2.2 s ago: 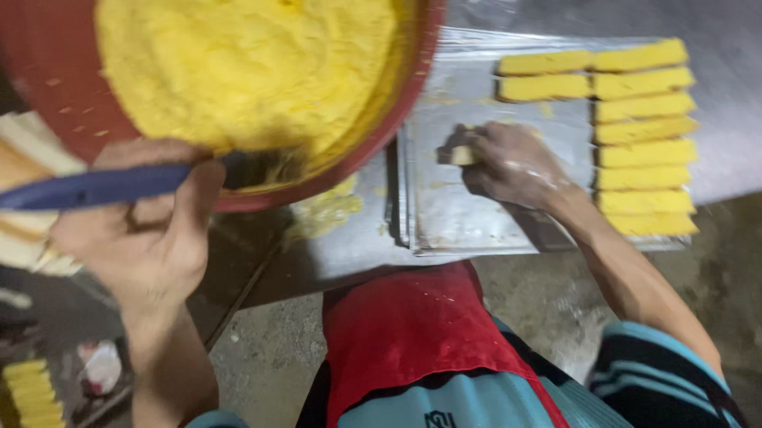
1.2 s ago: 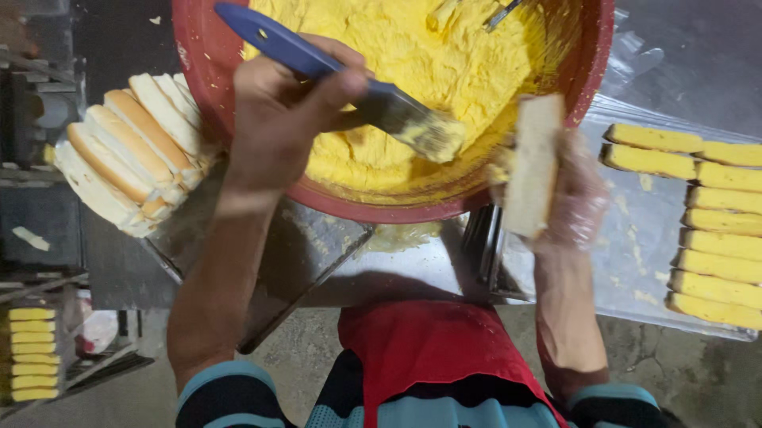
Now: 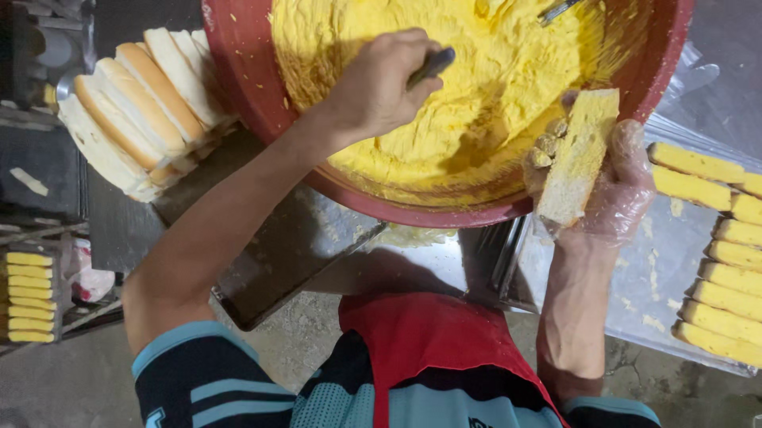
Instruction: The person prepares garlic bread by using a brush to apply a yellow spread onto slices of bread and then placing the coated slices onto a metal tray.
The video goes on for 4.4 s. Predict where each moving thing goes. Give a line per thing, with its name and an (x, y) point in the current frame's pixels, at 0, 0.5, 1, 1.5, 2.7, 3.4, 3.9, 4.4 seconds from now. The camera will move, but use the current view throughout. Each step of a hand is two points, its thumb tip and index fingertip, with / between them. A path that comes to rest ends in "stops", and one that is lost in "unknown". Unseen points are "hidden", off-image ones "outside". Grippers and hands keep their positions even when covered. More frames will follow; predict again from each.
blue-handled pastry brush: (426, 69) (485, 123) (520, 237) (548, 66) (487, 152) (402, 156) (395, 145) (407, 147)
long bread slice: (579, 157) (557, 134) (572, 123) (538, 156) (554, 154) (616, 136) (642, 147) (622, 145)
left hand: (441, 85)/(428, 72) (510, 150)/(509, 127) (535, 225)/(547, 216) (555, 110)/(560, 97) (517, 161)/(524, 149) (416, 157)/(419, 147) (410, 161)/(404, 159) (422, 160)/(417, 156)
right hand: (644, 127)/(582, 107) (622, 103)/(580, 76) (635, 90)/(583, 65) (596, 123)/(560, 100) (607, 112)/(552, 86) (668, 135)/(640, 126) (684, 144)/(645, 119) (670, 139)/(635, 111)

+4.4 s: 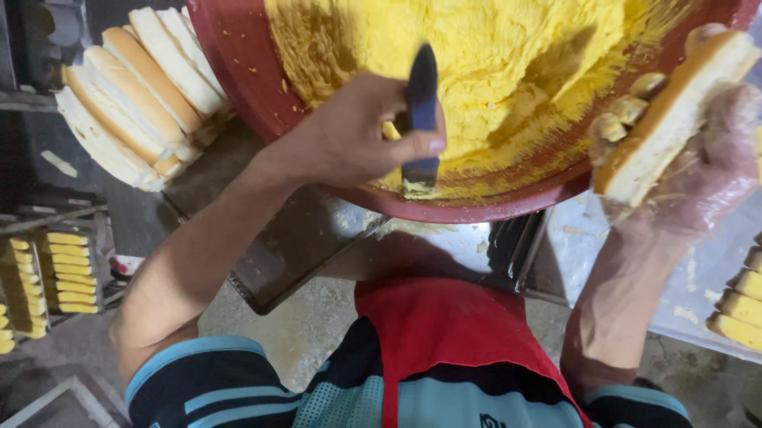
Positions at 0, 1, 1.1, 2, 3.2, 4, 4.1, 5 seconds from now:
blue-handled pastry brush: (420, 122) (590, 227) (589, 103) (576, 153) (573, 113) (450, 55) (502, 34) (591, 258)
long bread slice: (675, 119) (589, 90) (596, 92) (578, 111) (579, 126) (604, 156) (584, 156) (609, 131)
left hand: (437, 138)/(432, 132) (623, 207)/(648, 207) (615, 178)/(624, 161) (601, 183)/(620, 166) (593, 150)/(605, 133) (481, 72)/(481, 64) (541, 79)/(549, 58) (606, 279)/(622, 254)
right hand: (739, 111)/(695, 77) (703, 49)/(652, 25) (702, 53)/(665, 11) (678, 78)/(632, 30) (652, 103)/(601, 77) (658, 127)/(616, 98) (637, 128)/(601, 95) (704, 125)/(677, 97)

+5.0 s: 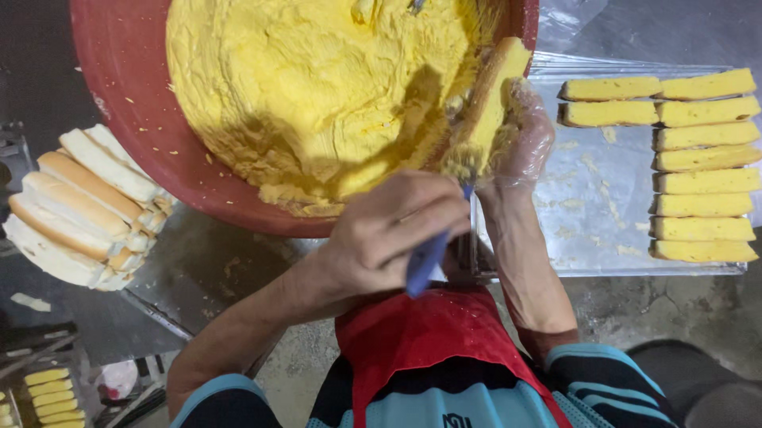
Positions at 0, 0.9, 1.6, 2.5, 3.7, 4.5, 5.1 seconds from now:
blue-handled pastry brush: (443, 226) (413, 72) (398, 137) (276, 160) (59, 251) (55, 270) outside
long bread slice: (488, 109) (619, 168) (543, 151) stops
bunch of plain bread slices: hidden hidden hidden hidden (10, 247) (11, 273) outside
left hand: (463, 238)/(460, 214) (444, 80)/(444, 72) (418, 148)/(421, 127) (310, 161)/(298, 151) (35, 245)/(32, 247) (33, 263)/(50, 266) outside
right hand: (524, 86)/(498, 71) (655, 181)/(674, 175) (637, 158)/(647, 155) (583, 132)/(613, 119) outside/(30, 219) outside/(20, 242) outside

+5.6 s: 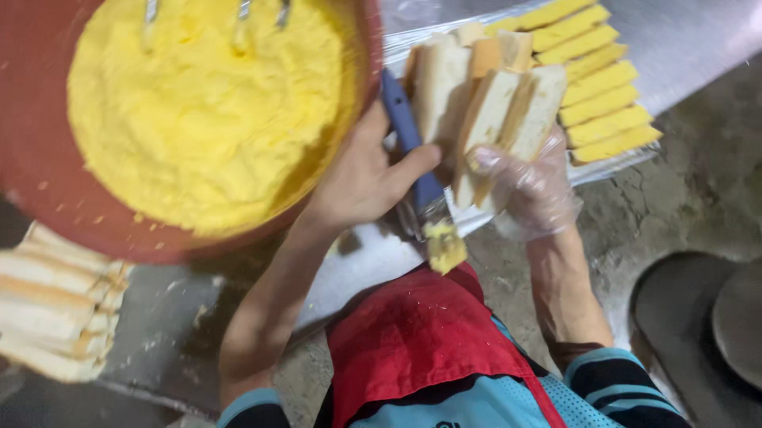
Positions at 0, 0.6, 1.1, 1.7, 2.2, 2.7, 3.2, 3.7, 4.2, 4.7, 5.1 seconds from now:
blue-handled pastry brush: (419, 172) (554, 127) (390, 237) (387, 240) (374, 249) (317, 289) (6, 379) (108, 212) (155, 208) (162, 205) (60, 167)
bunch of plain bread slices: (482, 113) (618, 83) (416, 187) (412, 196) (391, 197) (336, 223) (287, 233) stops
long bread slice: hidden hidden hidden hidden hidden (364, 176) (399, 147) (422, 124) (427, 130) (388, 117) (303, 143)
left hand: (437, 148)/(418, 95) (576, 102)/(539, 79) (396, 216)/(366, 183) (390, 219)/(371, 204) (381, 238)/(367, 227) (326, 276)/(309, 280) (25, 352)/(35, 344) (132, 213)/(130, 204) (169, 211)/(168, 209) (172, 207)/(179, 216) (68, 162)/(83, 153)
right hand: (477, 156)/(479, 97) (627, 97)/(611, 67) (420, 198)/(408, 174) (409, 197)/(402, 171) (399, 199)/(384, 178) (360, 194)/(357, 178) (401, 138)/(386, 123) (437, 113)/(416, 102) (437, 109)/(416, 105) (407, 107)/(382, 101) (319, 115)/(294, 122)

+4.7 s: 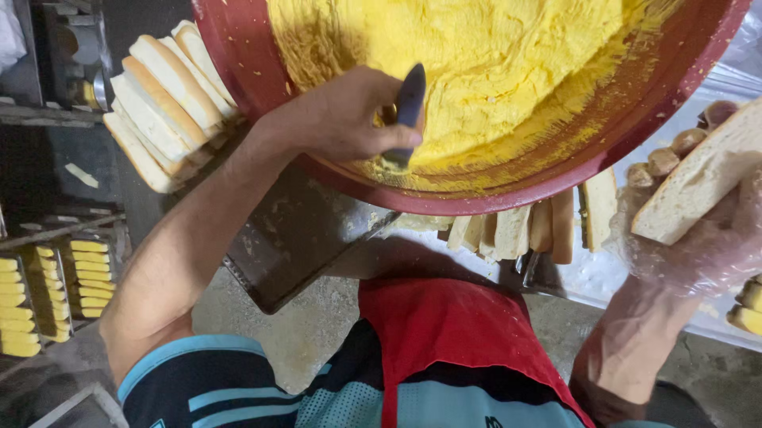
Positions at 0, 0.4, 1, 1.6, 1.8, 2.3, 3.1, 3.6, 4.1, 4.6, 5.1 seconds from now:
blue-handled pastry brush: (405, 119) (416, 43) outside outside (628, 88) (611, 214) (552, 28) (413, 143) (448, 129) (623, 102) (636, 104)
long bread slice: (705, 172) (632, 161) (639, 113) (615, 105) (613, 107) (672, 161) (656, 195) (713, 230) (680, 174) (642, 148) (617, 156)
left hand: (417, 130)/(409, 139) (441, 48)/(442, 37) (736, 17)/(757, 5) outside (639, 119)/(671, 114) (645, 232)/(697, 221) (574, 13)/(568, 10) (419, 169)/(404, 162) (490, 160)/(486, 127) (635, 161)/(641, 154) (661, 138)/(678, 124)
right hand: (758, 184)/(710, 149) (699, 149)/(644, 130) (694, 96)/(642, 66) (672, 108)/(644, 58) (674, 97)/(644, 55) (748, 152)/(694, 68) (726, 174)/(662, 150) outside/(754, 168) (759, 167)/(679, 138) (710, 135)/(670, 90) (680, 143)/(639, 106)

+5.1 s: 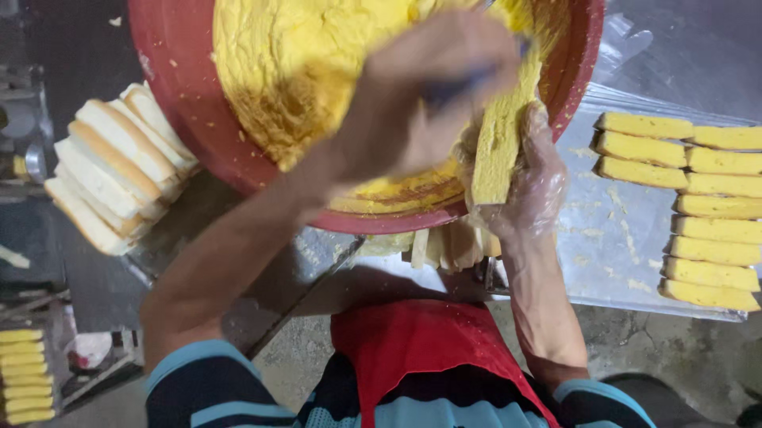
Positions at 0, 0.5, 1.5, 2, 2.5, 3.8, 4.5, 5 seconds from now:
blue-handled pastry brush: (476, 78) (420, 109) (344, 151) (455, 137) (486, 224) (527, 257) (578, 292) (575, 195)
long bread slice: (502, 128) (525, 146) (586, 157) (502, 132) (529, 107) (545, 133) (621, 182) (634, 229)
right hand: (541, 109)/(508, 87) (575, 125)/(511, 109) (626, 136)/(582, 121) (545, 99)/(508, 70) (580, 75)/(536, 55) (646, 116)/(551, 81) (659, 162)/(634, 121) (685, 222)/(681, 196)

